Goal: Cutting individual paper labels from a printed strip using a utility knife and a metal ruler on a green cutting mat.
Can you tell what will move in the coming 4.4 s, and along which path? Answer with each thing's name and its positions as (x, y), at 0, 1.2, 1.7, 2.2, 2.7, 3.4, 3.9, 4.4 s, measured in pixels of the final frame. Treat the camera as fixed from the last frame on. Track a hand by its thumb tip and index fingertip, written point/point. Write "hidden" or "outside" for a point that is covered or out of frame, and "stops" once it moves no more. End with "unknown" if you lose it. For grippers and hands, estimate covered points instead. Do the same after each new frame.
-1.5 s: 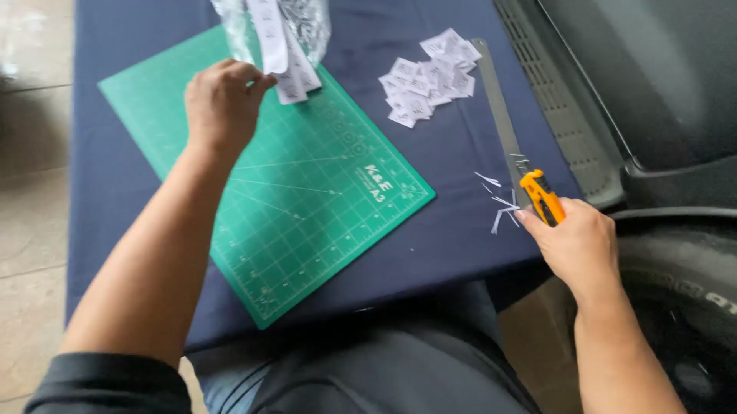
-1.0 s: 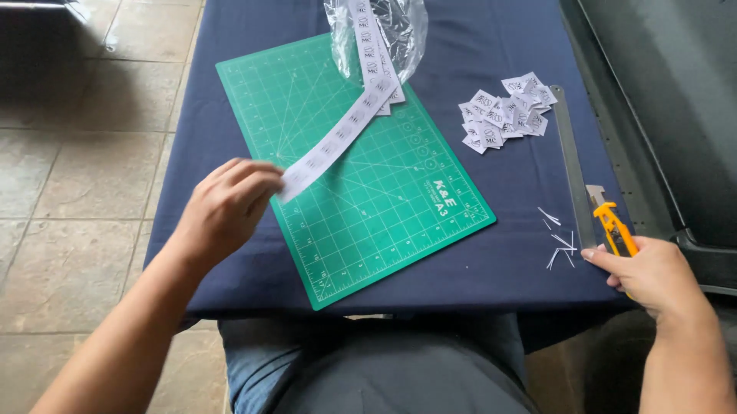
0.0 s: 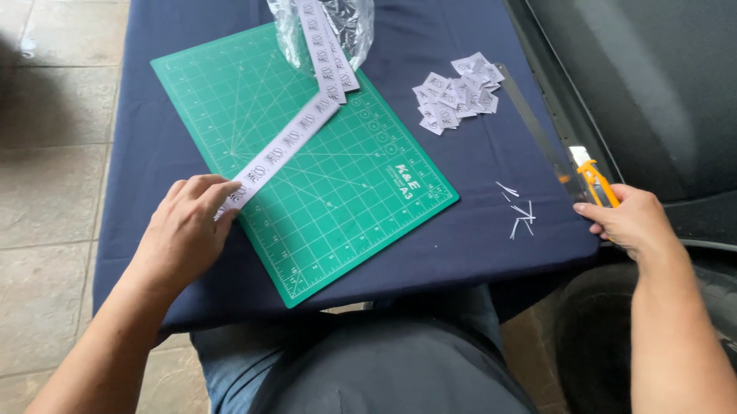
yellow utility knife: (594, 183) (422, 253) (391, 286) (407, 280) (412, 285) (410, 285) (409, 286) (427, 257)
metal ruler: (541, 136) (352, 204) (340, 206) (352, 194) (359, 191) (359, 190) (358, 190) (361, 196)
printed label strip: (280, 149) (252, 214) (255, 212) stops
left hand: (236, 212)/(237, 186) (329, 240)/(313, 192) (350, 224)/(321, 176) (362, 221)/(334, 170) (369, 220)/(333, 152) (368, 219)/(335, 151) (368, 220)/(337, 152) (369, 221)/(343, 165)
right hand: (576, 207)/(588, 204) (407, 282)/(408, 271) (388, 309)/(385, 262) (408, 286)/(407, 255) (413, 289)/(414, 255) (411, 289)/(411, 252) (413, 288)/(412, 253) (427, 274)/(420, 240)

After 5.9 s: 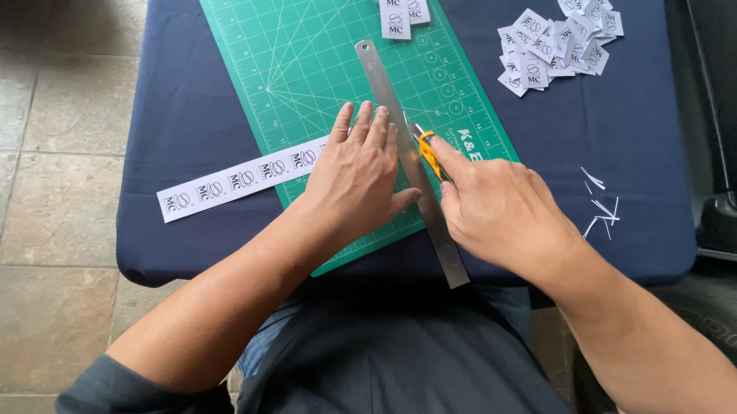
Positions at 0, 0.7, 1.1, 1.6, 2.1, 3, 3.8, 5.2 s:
yellow utility knife: (432, 154) (543, 167) (688, 219) (492, 268) (424, 286) (426, 286) (415, 169) (401, 183)
metal ruler: (411, 164) (412, 166) (412, 166) (412, 168) (380, 170) (381, 169) (383, 177) (381, 176)
printed label strip: (284, 166) (284, 168) (284, 168) (280, 168) (284, 167) (286, 167) (280, 169) (264, 173)
thin white paper sliver: (407, 120) (407, 120) (592, 180) stops
left hand: (421, 196)/(393, 121) (436, 185)/(406, 107) (583, 250)/(582, 183) (406, 168)/(391, 145) (390, 203)/(364, 137) stops
right hand: (450, 185)/(434, 136) (548, 197)/(555, 136) (668, 243)/(720, 188) (465, 288)/(489, 248) (422, 294)/(429, 256) (419, 293)/(431, 256) (421, 199)/(419, 135) (421, 220)/(405, 168)

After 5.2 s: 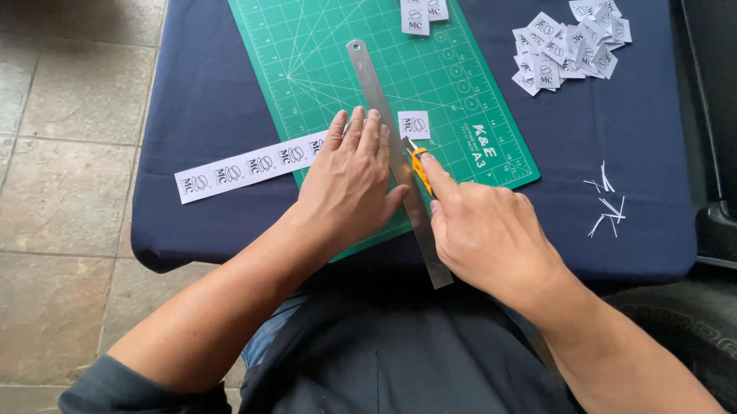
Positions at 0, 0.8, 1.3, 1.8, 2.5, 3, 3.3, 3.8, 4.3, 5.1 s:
yellow utility knife: (423, 169) (480, 250) (404, 272) (402, 272) (402, 271) (403, 271) (402, 271) (406, 267) (389, 157) (380, 157)
metal ruler: (400, 164) (399, 166) (371, 164) stops
left hand: (411, 191)/(387, 123) (397, 182)/(378, 125) (377, 192)/(351, 131) (375, 193)/(350, 131) (376, 192)/(353, 129) (376, 196)/(340, 114) (377, 194)/(353, 127) stops
right hand: (441, 206)/(426, 155) (460, 268)/(485, 235) (397, 282)/(408, 241) (397, 282)/(407, 239) (396, 281)/(408, 238) (398, 280)/(407, 238) (399, 280)/(408, 238) (396, 284)/(408, 236) (398, 191)/(387, 135) (397, 192)/(380, 140)

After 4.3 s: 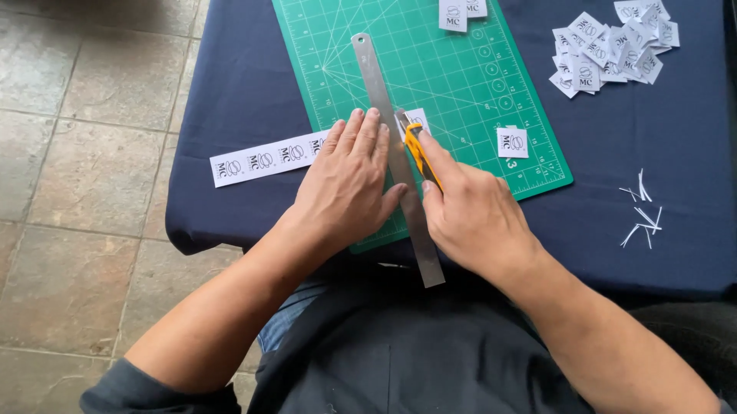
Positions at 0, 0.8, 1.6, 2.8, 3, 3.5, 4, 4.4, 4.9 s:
yellow utility knife: (421, 153) (413, 152) (599, 184) (443, 264) (444, 265) (445, 267) (445, 267) (445, 266) (461, 253)
metal ruler: (398, 160) (397, 159) (399, 159) (406, 152) (408, 152) (411, 148) stops
printed label strip: (316, 148) (315, 149) (311, 150) (341, 137) stops
square MC paper label: hidden (412, 124) (458, 133) (553, 157) stops
left hand: (405, 189)/(387, 126) (405, 188)/(386, 125) (482, 204)/(465, 125) (408, 174)/(389, 115) (419, 176)/(397, 112) (417, 175)/(395, 111) (417, 177)/(385, 85) (417, 179)/(388, 91) (417, 177)/(392, 95)
right hand: (429, 187)/(421, 130) (429, 188)/(414, 135) (591, 211)/(622, 149) (437, 275)/(451, 232) (443, 273)/(454, 237) (443, 272)/(456, 237) (442, 272)/(455, 237) (442, 271)/(455, 236) (453, 271)/(459, 226)

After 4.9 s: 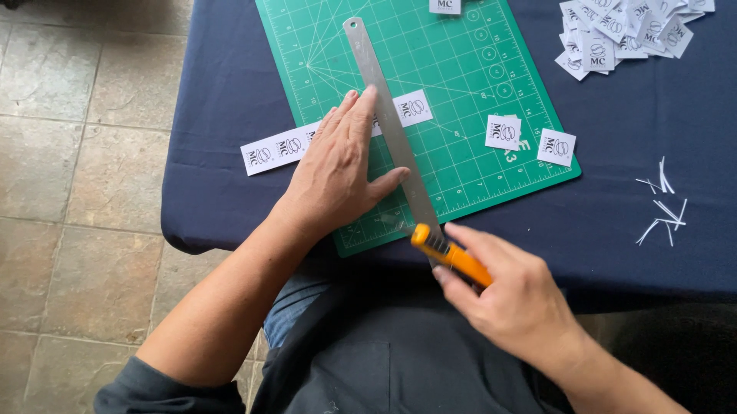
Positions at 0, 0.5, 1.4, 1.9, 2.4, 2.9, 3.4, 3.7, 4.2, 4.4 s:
yellow utility knife: (450, 255) (419, 135) (422, 164) (595, 168) (502, 241) (436, 260) (441, 251) (439, 250) (435, 256) (435, 257)
printed label strip: (329, 135) (323, 137) (310, 143) (318, 140) (314, 142) (314, 141) (331, 135) (345, 128) stops
square MC paper label: hidden hidden (418, 116) (454, 119) (574, 161) stops
left hand: (405, 175)/(373, 90) (406, 174)/(379, 138) (408, 174)/(381, 132) (472, 195)/(453, 117) (394, 178)/(381, 118) (396, 179)/(370, 113) (381, 197)/(355, 129) (391, 178)/(369, 118) (396, 172)/(374, 103) (396, 171)/(373, 103)
right hand: (442, 274)/(447, 227) (431, 167)/(420, 113) (444, 203)/(429, 149) (593, 200)/(616, 133) (486, 264)/(509, 236) (432, 276)/(441, 238) (436, 274)/(447, 235) (429, 277)/(440, 235) stops

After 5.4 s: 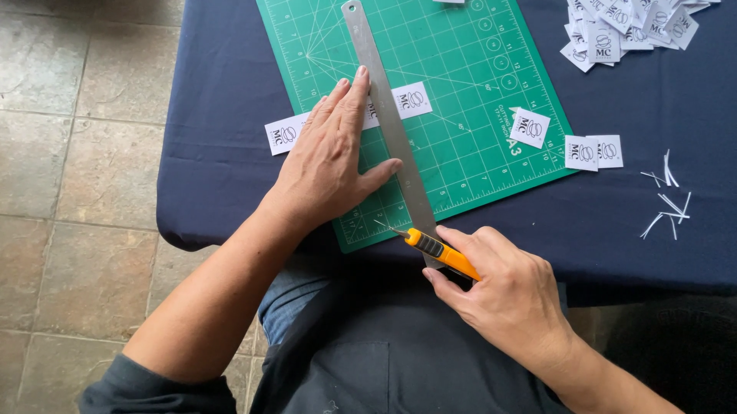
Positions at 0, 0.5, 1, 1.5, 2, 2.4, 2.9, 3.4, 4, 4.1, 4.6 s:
yellow utility knife: (440, 251) (440, 250) (440, 250) (468, 206) (415, 126) (408, 123) (420, 154) (571, 132) (439, 258) (429, 257) (440, 243)
printed label strip: (348, 118) (348, 118) (348, 117) (349, 118) (341, 120) (338, 121) (324, 125) (327, 125) stops
square MC paper label: hidden hidden hidden hidden hidden (407, 101) (407, 101) (431, 107) (493, 125) stops
right hand: (432, 268)/(441, 227) (432, 269)/(441, 228) (433, 269)/(440, 228) (462, 229)/(470, 194) (428, 157)/(416, 101) (422, 156)/(410, 101) (436, 190)/(424, 133) (562, 172)/(599, 97) (421, 275)/(448, 228) (425, 266)/(438, 232) (430, 265)/(445, 226)

